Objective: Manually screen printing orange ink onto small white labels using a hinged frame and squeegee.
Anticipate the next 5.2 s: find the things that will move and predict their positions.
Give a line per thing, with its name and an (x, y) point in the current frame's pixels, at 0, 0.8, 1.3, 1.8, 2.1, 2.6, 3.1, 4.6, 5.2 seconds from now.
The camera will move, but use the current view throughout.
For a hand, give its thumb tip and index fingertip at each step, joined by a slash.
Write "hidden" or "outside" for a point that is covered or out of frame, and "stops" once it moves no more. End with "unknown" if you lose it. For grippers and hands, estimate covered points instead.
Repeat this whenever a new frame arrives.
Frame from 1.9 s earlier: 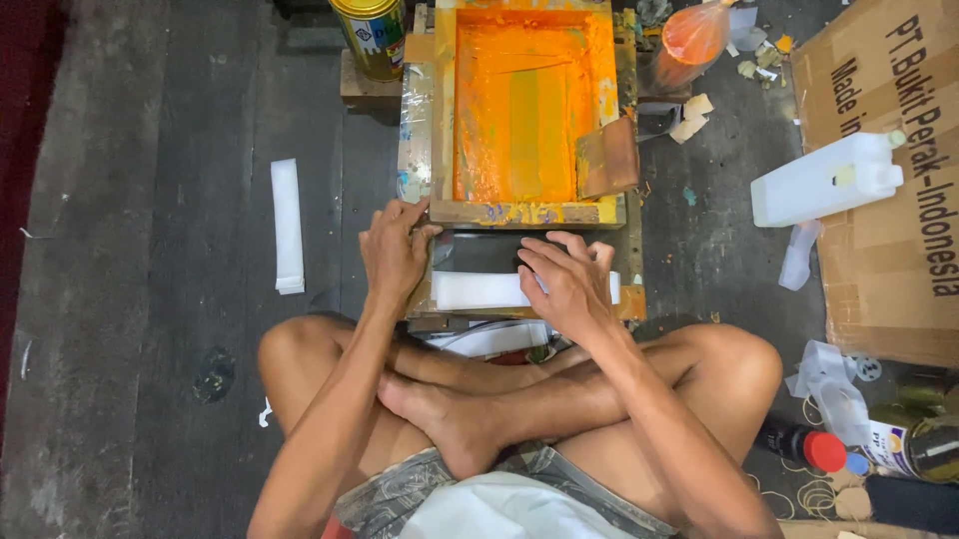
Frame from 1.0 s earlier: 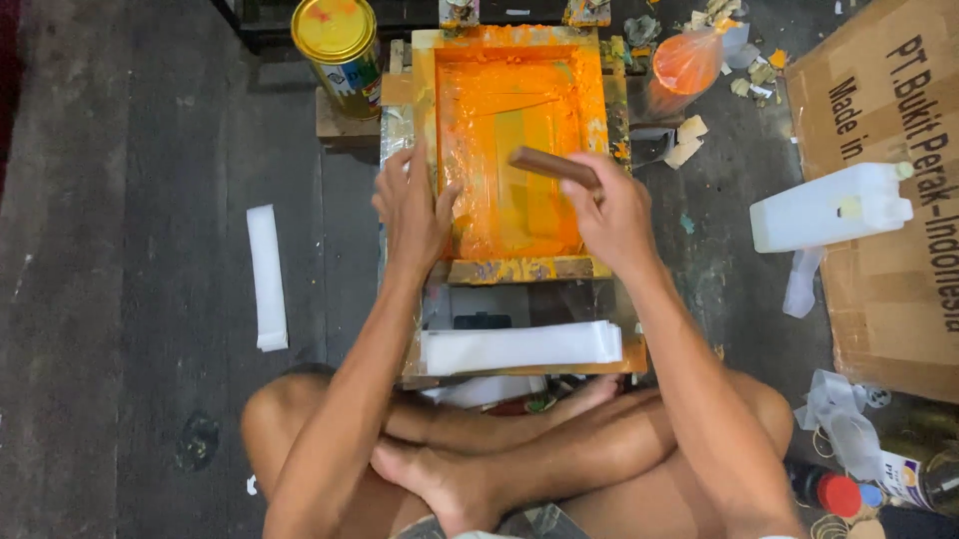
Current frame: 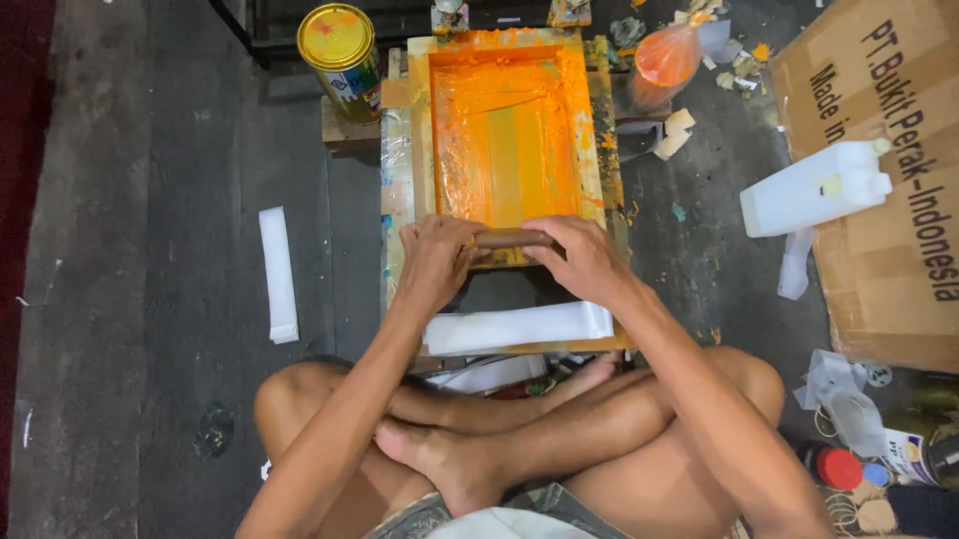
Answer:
wooden squeegee: (512, 240) (507, 127) (513, 234) (507, 143) (510, 140) (513, 239) (504, 127) (506, 141) (514, 235)
left hand: (478, 245)/(487, 227) (479, 143)/(471, 120) (482, 236)/(478, 223) (481, 163)/(473, 137) (470, 151)/(476, 133) (479, 250)/(479, 233) (483, 146)/(470, 132) (474, 151)/(475, 137) (471, 250)/(478, 230)
right hand: (533, 244)/(524, 229) (529, 143)/(528, 108) (541, 233)/(529, 222) (522, 156)/(534, 127) (531, 147)/(534, 127) (537, 247)/(537, 228) (529, 139)/(528, 109) (529, 144)/(530, 128) (540, 243)/(543, 223)

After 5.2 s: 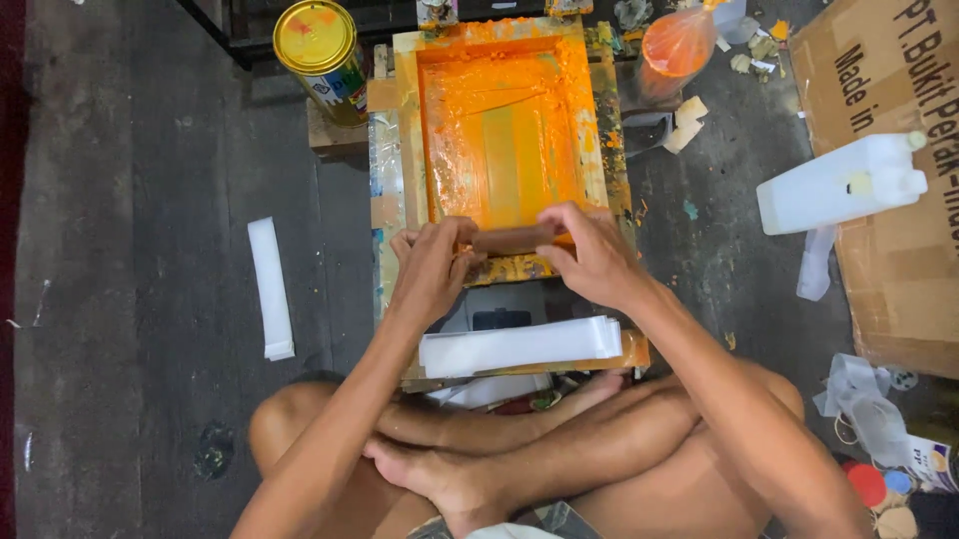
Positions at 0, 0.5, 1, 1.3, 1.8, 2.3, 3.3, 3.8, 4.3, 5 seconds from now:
wooden squeegee: (512, 240) (498, 119) (506, 225) (504, 222) (497, 114) (507, 227) (499, 162) (505, 231) (496, 109) (506, 249)
left hand: (468, 255)/(474, 235) (471, 138)/(461, 114) (469, 230)/(475, 214) (472, 238)/(471, 211) (469, 130)/(459, 105) (468, 232)/(471, 214) (463, 174)/(470, 151) (465, 245)/(469, 228) (467, 128)/(459, 106) (462, 256)/(474, 237)
right hand: (542, 247)/(544, 225) (529, 134)/(524, 91) (535, 217)/(530, 215) (534, 231)/(534, 193) (524, 128)/(525, 94) (538, 224)/(537, 219) (528, 166)/(526, 153) (537, 242)/(536, 216) (524, 125)/(523, 88) (535, 254)/(534, 238)

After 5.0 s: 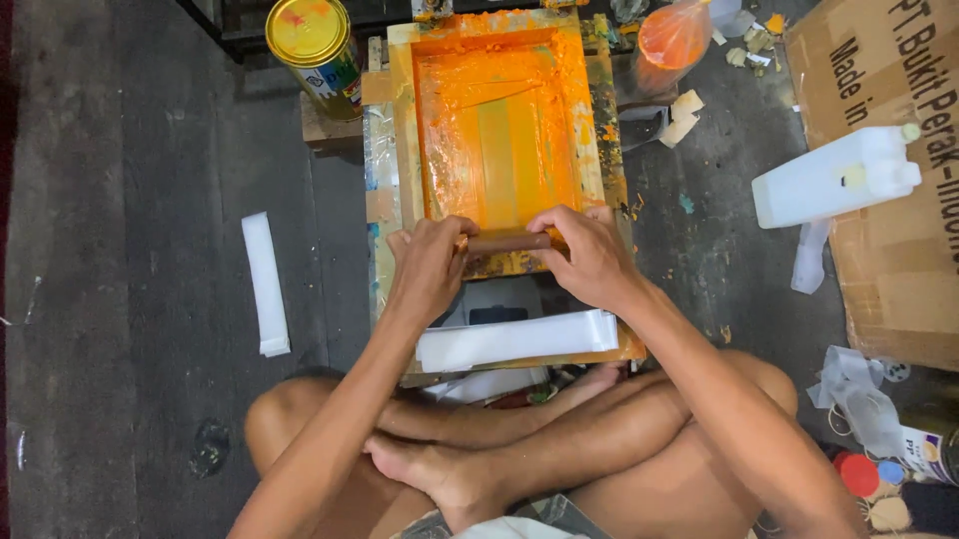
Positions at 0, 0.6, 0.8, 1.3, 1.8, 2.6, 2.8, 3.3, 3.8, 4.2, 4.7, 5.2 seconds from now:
wooden squeegee: (508, 243) (500, 104) (502, 133) (510, 244) (499, 99) (504, 234) (498, 181) (495, 143) (504, 235) (493, 124) (493, 150) (504, 225)
left hand: (463, 250)/(475, 231) (469, 122)/(459, 97) (467, 143)/(467, 125) (468, 252)/(476, 234) (463, 117)/(459, 93) (466, 249)/(470, 228) (459, 194)/(458, 170) (457, 150)/(462, 130) (457, 244)/(472, 227) (461, 142)/(453, 121) (454, 155)/(459, 143) (462, 236)/(467, 221)
right hand: (537, 248)/(536, 231) (524, 115)/(521, 80) (523, 137)/(523, 118) (534, 254)/(542, 233) (524, 119)/(523, 62) (530, 246)/(528, 216) (522, 188)/(519, 146) (520, 145)/(519, 127) (533, 242)/(531, 218) (513, 136)/(511, 94) (522, 151)/(515, 136) (536, 233)/(530, 209)

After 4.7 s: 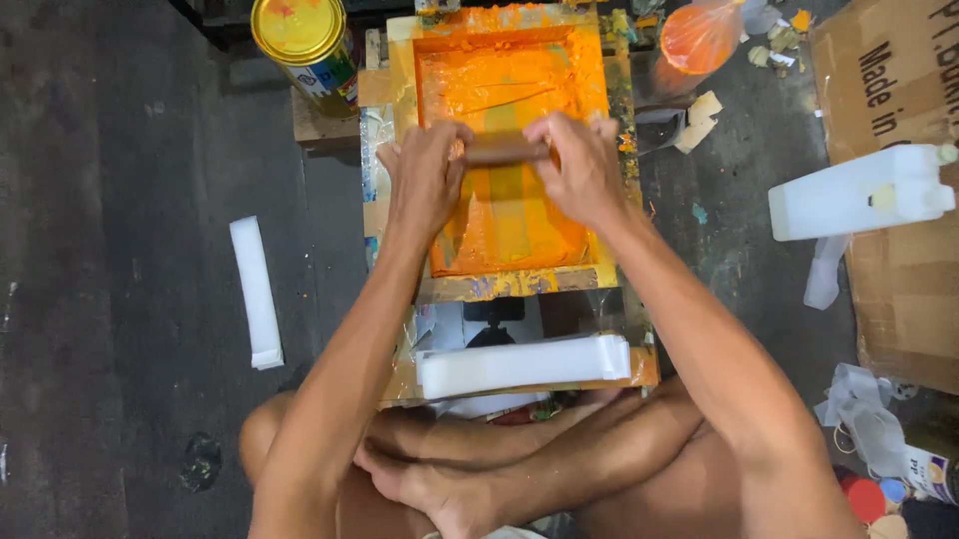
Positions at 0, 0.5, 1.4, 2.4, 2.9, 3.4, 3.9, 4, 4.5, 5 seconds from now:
wooden squeegee: (503, 151) (516, 232) (510, 173) (506, 122) (518, 236) (601, 180) (605, 204) stops
hinged wooden screen frame with orange ink: (502, 150) (502, 150) (502, 150) (502, 150) (502, 150) (502, 150) (502, 150) (505, 151) (509, 116) (520, 97)
white label strip: hidden hidden hidden hidden hidden hidden hidden hidden (515, 230) (477, 233)
left hand: (462, 156)/(468, 144) (471, 243)/(475, 227) (469, 183)/(474, 161) (471, 130)/(472, 109) (472, 246)/(483, 226) (521, 271)/(479, 201) (453, 285)/(408, 217) (450, 283)/(406, 219) (428, 228)/(322, 152) (432, 205)/(323, 127)
right hand: (534, 152)/(528, 137) (550, 242)/(544, 216) (544, 175)/(535, 163) (533, 127)/(531, 110) (551, 240)/(545, 227) (603, 192)/(617, 195) (624, 236)/(657, 206) (609, 268)/(618, 254) (534, 310)/(520, 286) (523, 294)/(520, 288)

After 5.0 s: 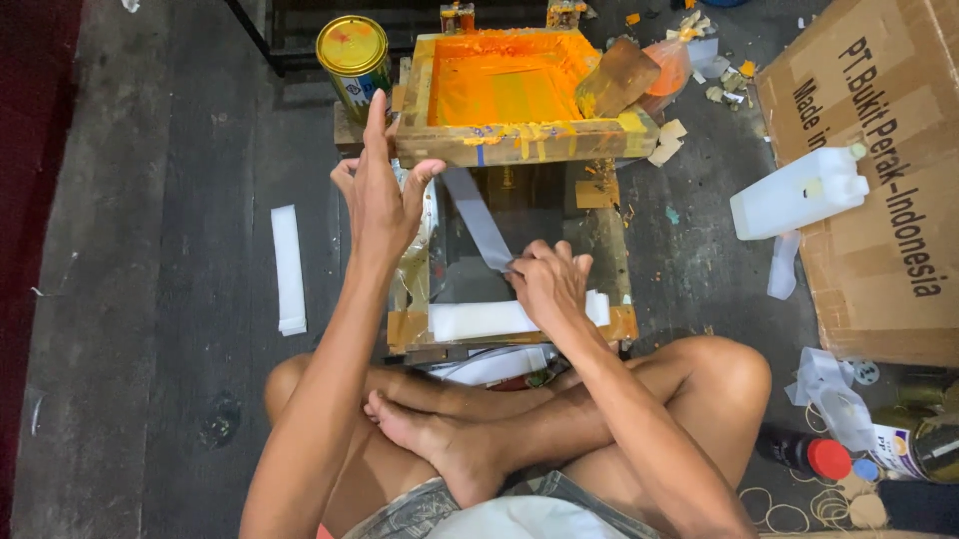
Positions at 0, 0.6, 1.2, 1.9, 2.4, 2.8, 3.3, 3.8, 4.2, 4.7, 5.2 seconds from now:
hinged wooden screen frame with orange ink: (517, 93) (502, 140) stops
white label strip: (478, 219) (517, 240) (283, 225) (292, 270) (292, 265) (288, 265) (292, 269) (287, 269) (273, 266) stops
left hand: (450, 163)/(378, 96) (448, 257)/(410, 195) (283, 278)/(297, 276) (266, 302)/(267, 303) (288, 282)/(287, 277) (310, 302)/(274, 282) (309, 343)/(285, 298) (306, 343)/(284, 299) (294, 345)/(262, 298) (432, 316)/(436, 293) (474, 322)/(478, 297)
right hand: (514, 271)/(512, 268) (586, 248)/(582, 236) (303, 287)/(293, 261) (315, 265)/(325, 265) (308, 265)/(312, 265) (297, 230)/(300, 217) (316, 217)/(287, 190) (312, 217)/(279, 193) (303, 218)/(270, 196) (507, 270)/(487, 247) (535, 310)/(545, 283)

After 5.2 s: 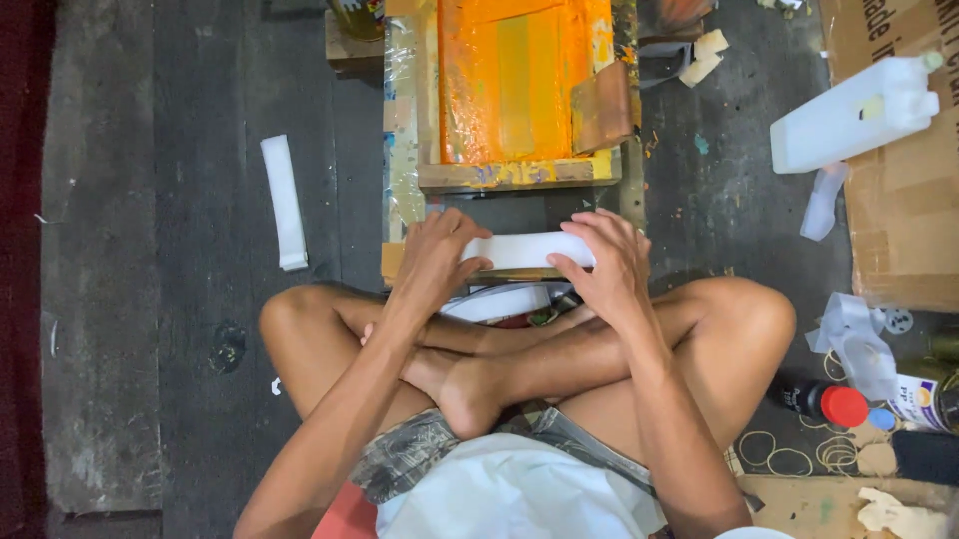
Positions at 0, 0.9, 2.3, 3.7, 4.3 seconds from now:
white label strip: (524, 250) (516, 254) (518, 238) (584, 252) (525, 252)
left hand: (486, 267)/(489, 239) (484, 250)/(497, 248) (451, 272)/(456, 230) (494, 265)/(507, 268) (441, 268)/(455, 268)
right hand: (550, 255)/(563, 226) (539, 260)/(539, 254) (615, 258)/(609, 239) (509, 261)/(497, 237) (606, 234)/(590, 228)

